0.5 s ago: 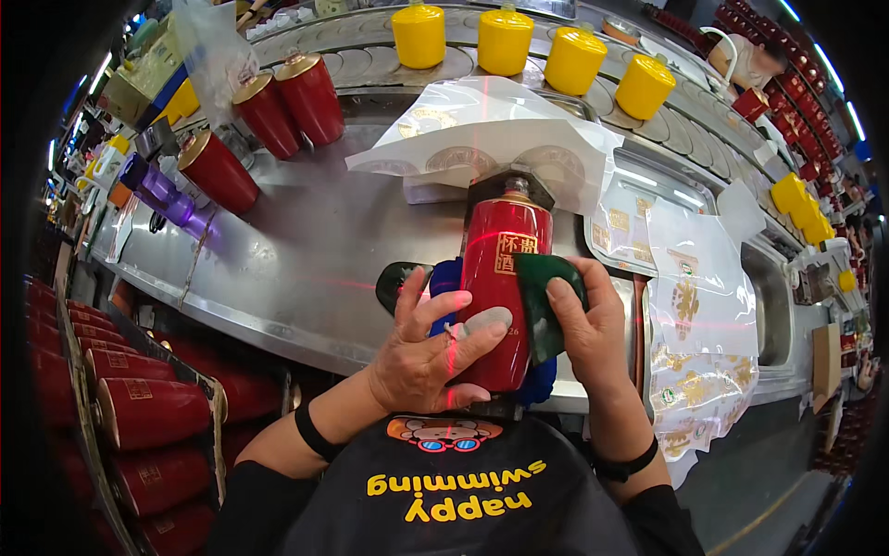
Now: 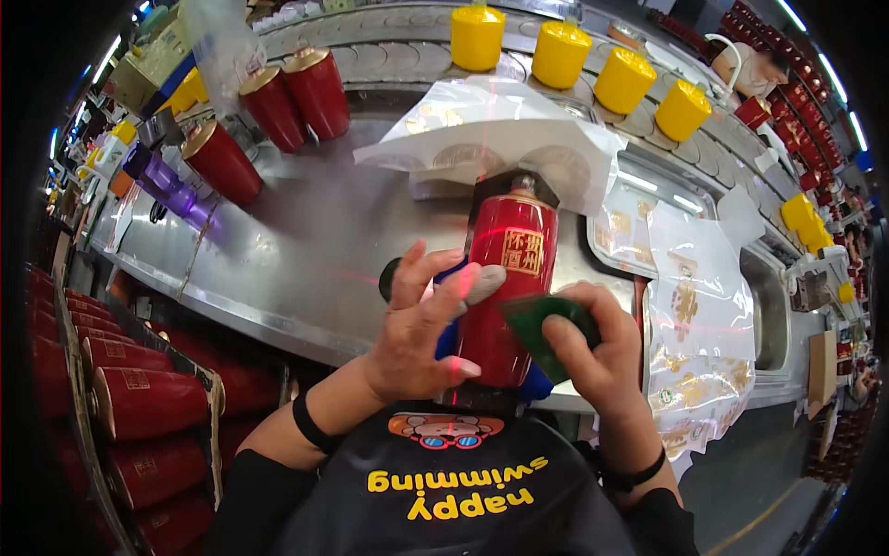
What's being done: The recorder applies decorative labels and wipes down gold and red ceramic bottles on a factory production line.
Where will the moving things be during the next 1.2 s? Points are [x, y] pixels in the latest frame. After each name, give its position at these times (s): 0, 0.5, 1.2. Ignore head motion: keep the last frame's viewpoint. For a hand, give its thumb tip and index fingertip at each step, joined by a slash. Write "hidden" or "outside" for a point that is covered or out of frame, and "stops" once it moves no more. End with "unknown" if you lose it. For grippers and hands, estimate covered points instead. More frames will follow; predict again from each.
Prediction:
green plastic scraper: [546, 328] [497, 297] [571, 267]
dark green plastic scraper: [392, 281] [409, 279] [463, 241]
left hand: [483, 373]/[468, 269] [403, 299]/[388, 256] [460, 240]/[460, 223]
right hand: [536, 331]/[539, 306] [515, 331]/[493, 314] [568, 260]/[577, 245]

